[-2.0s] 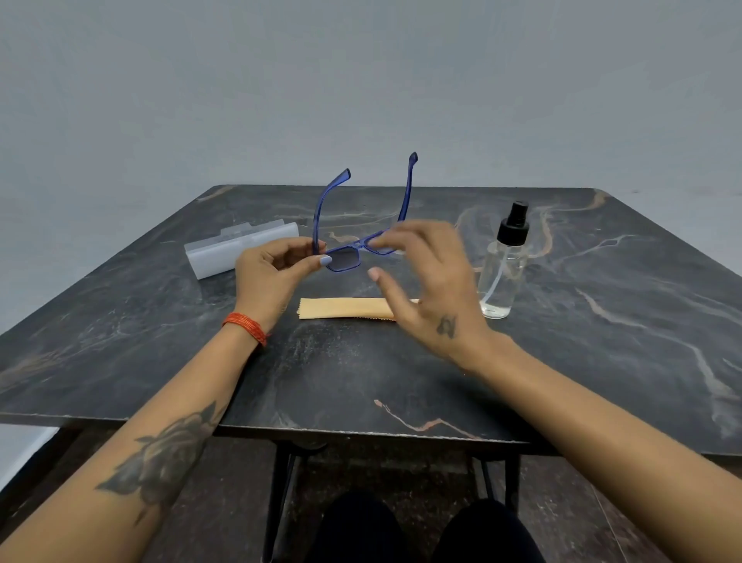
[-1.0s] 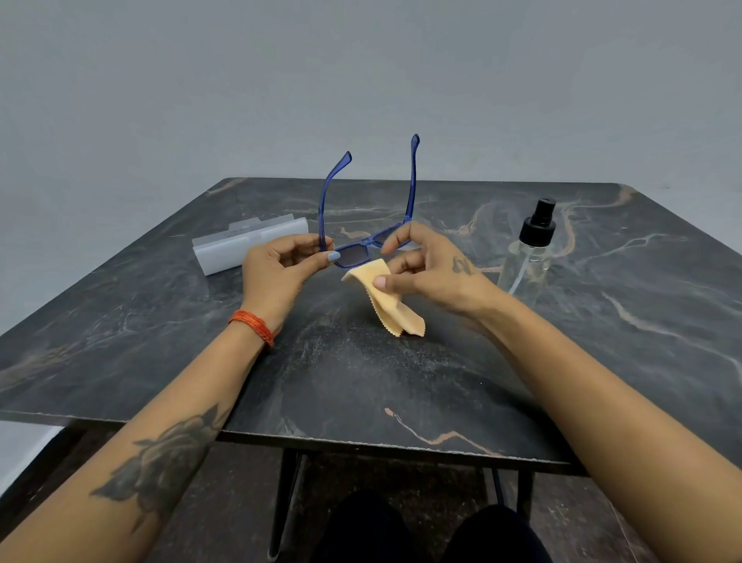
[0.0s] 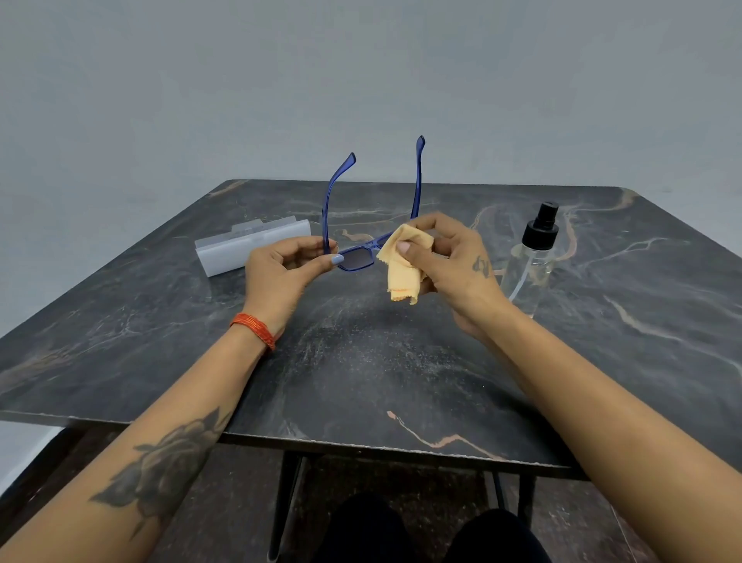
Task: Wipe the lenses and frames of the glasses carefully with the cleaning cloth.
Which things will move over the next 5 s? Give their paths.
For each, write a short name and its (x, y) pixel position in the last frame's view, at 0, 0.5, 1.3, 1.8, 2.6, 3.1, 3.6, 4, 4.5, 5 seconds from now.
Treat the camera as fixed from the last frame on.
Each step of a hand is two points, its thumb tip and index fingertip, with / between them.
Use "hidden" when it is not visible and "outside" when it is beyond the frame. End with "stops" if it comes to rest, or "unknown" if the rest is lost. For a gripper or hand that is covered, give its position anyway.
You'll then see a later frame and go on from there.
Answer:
blue-framed glasses: (372, 245) (366, 248) (362, 268) (366, 281) (364, 283) (362, 284) (363, 285) (359, 281) (355, 282) (362, 285)
yellow cleaning cloth: (403, 265) (385, 265) (363, 251) (366, 264) (365, 265) (370, 273) (364, 270) (369, 274) (364, 276) (363, 266)
left hand: (340, 258)/(332, 238) (343, 259)/(334, 238) (350, 268)/(342, 245) (355, 277)/(350, 251) (354, 279)/(347, 251) (352, 277)/(346, 257) stops
right hand: (400, 243)/(401, 235) (390, 263)/(379, 246) (369, 252)/(359, 242) (374, 269)/(359, 254) (366, 267)/(359, 253) (374, 273)/(366, 266) (365, 273)/(354, 263) (384, 272)/(369, 265) (369, 277)/(354, 270) (372, 266)/(362, 255)

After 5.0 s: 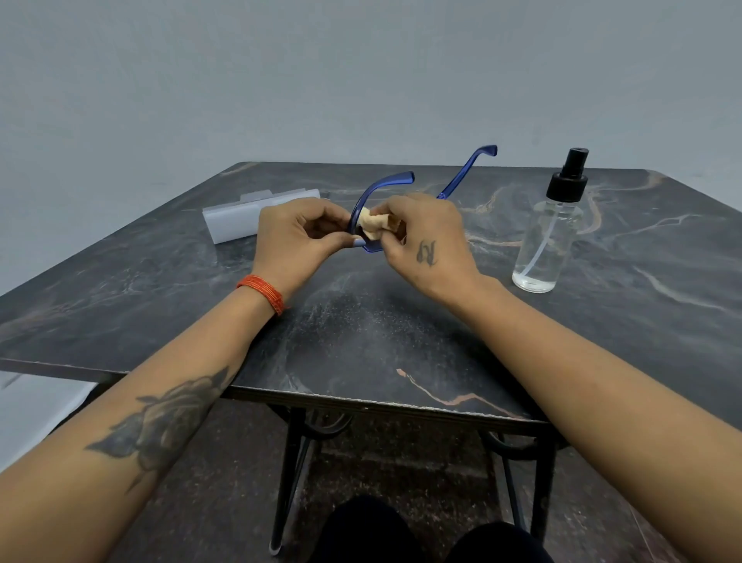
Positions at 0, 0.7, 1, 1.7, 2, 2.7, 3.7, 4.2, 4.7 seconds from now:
right hand: (383, 227)/(373, 217) (391, 215)/(390, 217) (372, 231)/(361, 219) (392, 217)/(388, 216) (373, 235)/(357, 224) (379, 232)/(372, 216) (366, 241)/(361, 230) (392, 228)/(387, 229) (366, 240)/(361, 237)

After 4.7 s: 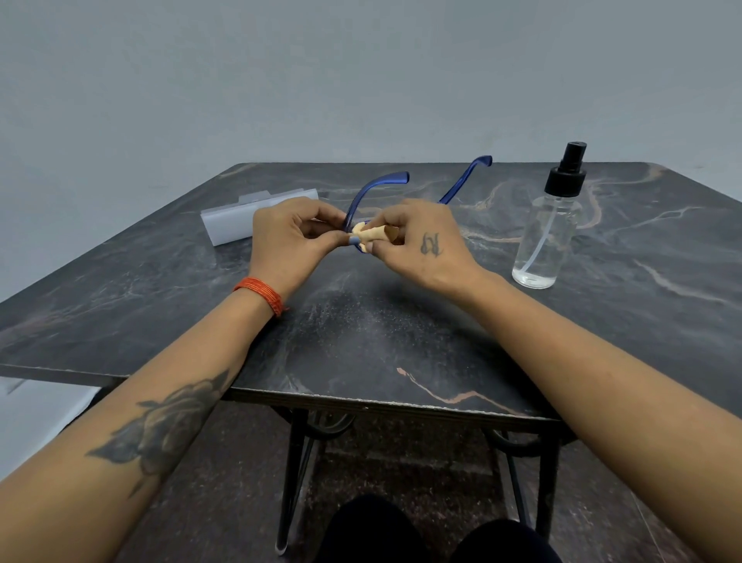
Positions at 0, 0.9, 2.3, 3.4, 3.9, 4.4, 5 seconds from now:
right hand: (364, 239)/(359, 236) (373, 240)/(360, 232) (367, 231)/(361, 217) (367, 236)/(356, 224) (387, 226)/(387, 228) (364, 237)/(355, 230) (384, 231)/(378, 230)

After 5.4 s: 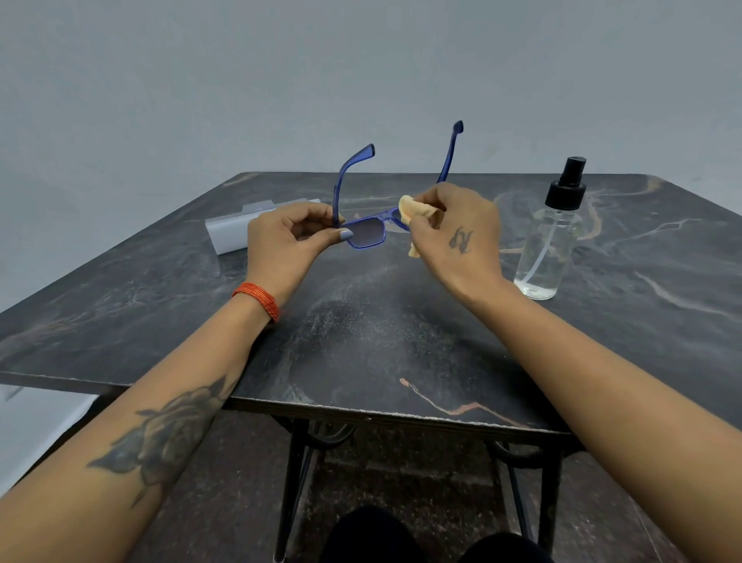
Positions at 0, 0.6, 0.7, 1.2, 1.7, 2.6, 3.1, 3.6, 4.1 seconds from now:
blue-framed glasses: (385, 217) (383, 215) (381, 217) (370, 225) (371, 212) (363, 236) (375, 217) (355, 226) (373, 216)
yellow cleaning cloth: (415, 212) (416, 201) (415, 196) (380, 203) (355, 239) (362, 218) (370, 243) (370, 209) (364, 237)
left hand: (349, 231)/(343, 217) (342, 225)/(337, 212) (340, 223)/(336, 214) (341, 229)/(348, 230) stops
right hand: (420, 211)/(414, 207) (426, 201)/(417, 190) (426, 198)/(416, 186) (394, 216)/(381, 192) (376, 235)/(355, 236) (385, 220)/(366, 211) (386, 250)/(373, 243) (367, 225)/(373, 206) (374, 246)/(363, 236)

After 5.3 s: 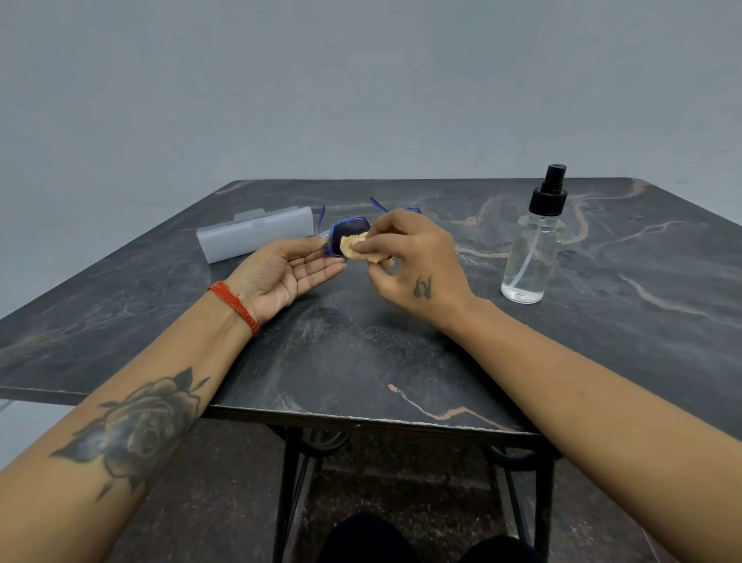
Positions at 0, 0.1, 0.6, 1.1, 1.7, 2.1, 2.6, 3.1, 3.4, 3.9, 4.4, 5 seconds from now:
blue-framed glasses: (359, 225) (356, 221) (411, 221) (355, 224) (410, 222) (360, 227) (416, 223) (361, 226) (350, 244) (352, 229) (349, 243) (355, 226)
yellow cleaning cloth: (356, 248) (360, 239) (332, 243) (359, 240) (331, 250) (359, 250) (330, 241) (363, 246) (350, 224) (346, 258) (349, 221) (347, 253)
right hand: (378, 256)/(357, 243) (378, 247)/(361, 231) (345, 250)/(325, 228) (376, 245)/(361, 234) (355, 249)/(330, 240) (376, 251)/(360, 246) (352, 246)/(339, 234) (385, 253)/(367, 245) (369, 228)/(355, 216) (371, 261)/(354, 258) (371, 231)/(355, 214) (372, 254)/(349, 251)

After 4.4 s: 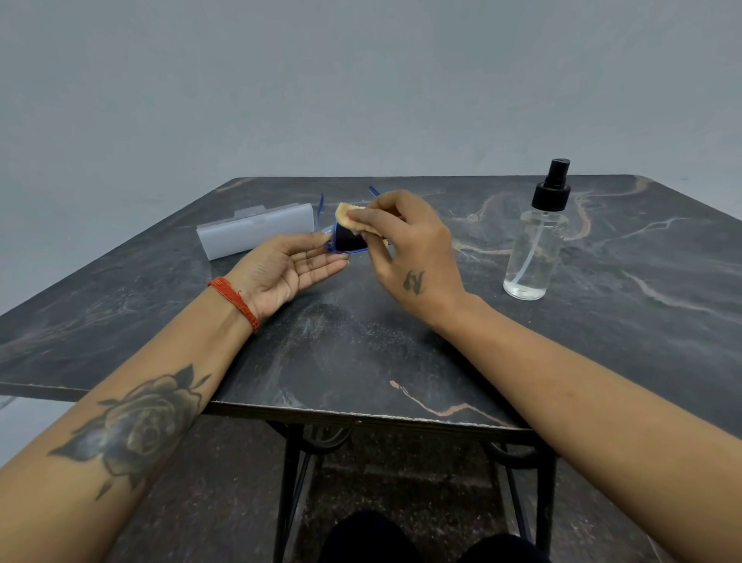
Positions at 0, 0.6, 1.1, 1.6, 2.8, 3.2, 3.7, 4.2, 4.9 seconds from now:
blue-framed glasses: (350, 239) (357, 223) (373, 235) (370, 229) stops
yellow cleaning cloth: (350, 217) (348, 249) (415, 194) (389, 227) (401, 222) (388, 225) (401, 219) (392, 235) (388, 228)
left hand: (328, 239)/(337, 239) (325, 239)/(332, 236) (331, 233)/(329, 220) (337, 234)/(332, 214) (335, 231)/(332, 208) stops
right hand: (372, 227)/(356, 210) (373, 250)/(351, 247) (421, 202)/(412, 188) (401, 232)/(387, 227) (409, 221)/(407, 229) (399, 228)/(385, 222) (417, 223)/(412, 228) (410, 236)/(389, 234) (402, 231)/(383, 225)

